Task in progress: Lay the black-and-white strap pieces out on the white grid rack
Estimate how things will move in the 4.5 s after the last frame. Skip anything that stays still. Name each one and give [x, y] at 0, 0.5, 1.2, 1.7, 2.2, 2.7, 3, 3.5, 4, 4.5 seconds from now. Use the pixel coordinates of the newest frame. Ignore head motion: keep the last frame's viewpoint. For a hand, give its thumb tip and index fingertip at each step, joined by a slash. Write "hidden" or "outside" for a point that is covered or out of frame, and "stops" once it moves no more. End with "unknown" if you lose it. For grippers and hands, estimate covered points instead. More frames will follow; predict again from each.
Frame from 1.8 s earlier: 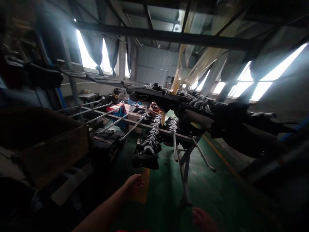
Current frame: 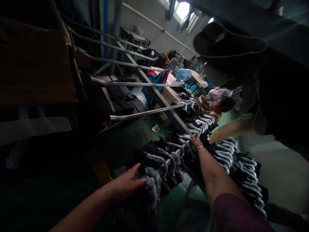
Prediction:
bunch of black leather pieces with white-wrapped straps: [162, 166] [159, 167] [156, 173] [156, 179] [152, 180] [149, 181] [149, 183] [145, 181] [140, 187] [141, 188]
left hand: [147, 179]/[140, 164] [139, 176]/[134, 172] [132, 217]/[133, 204] [143, 173]/[132, 165] [137, 178]/[127, 172] [135, 185]/[130, 177] [131, 189]/[126, 180] [139, 190]/[136, 176] [132, 206]/[132, 193] [129, 209]/[124, 200]

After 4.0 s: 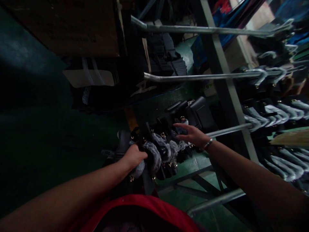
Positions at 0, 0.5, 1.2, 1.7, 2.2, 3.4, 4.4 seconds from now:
bunch of black leather pieces with white-wrapped straps: [159, 148] [159, 149] [155, 140] [153, 147] [153, 151] [159, 138] [152, 143]
left hand: [149, 156]/[151, 149] [147, 157]/[144, 150] [143, 160]/[139, 145] [142, 156]/[140, 142] [146, 156]/[143, 143] unknown
right hand: [177, 138]/[174, 126] [177, 142]/[174, 129] [173, 146]/[173, 138] [168, 143]/[168, 137] [165, 142]/[163, 136] [170, 153]/[169, 148] [164, 143]/[166, 132]

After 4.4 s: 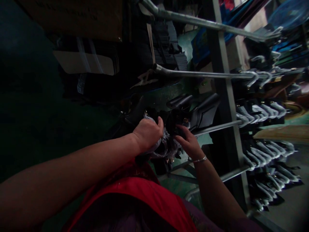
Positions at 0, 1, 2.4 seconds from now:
bunch of black leather pieces with white-wrapped straps: [164, 137] [169, 144] [157, 150]
single black leather piece with white-wrapped strap: hidden [124, 139] [84, 132]
left hand: [155, 128]/[160, 119] [170, 144]/[174, 141] [142, 157]/[144, 158]
right hand: [174, 136]/[176, 126] [183, 135]/[175, 129] [169, 137]/[165, 128]

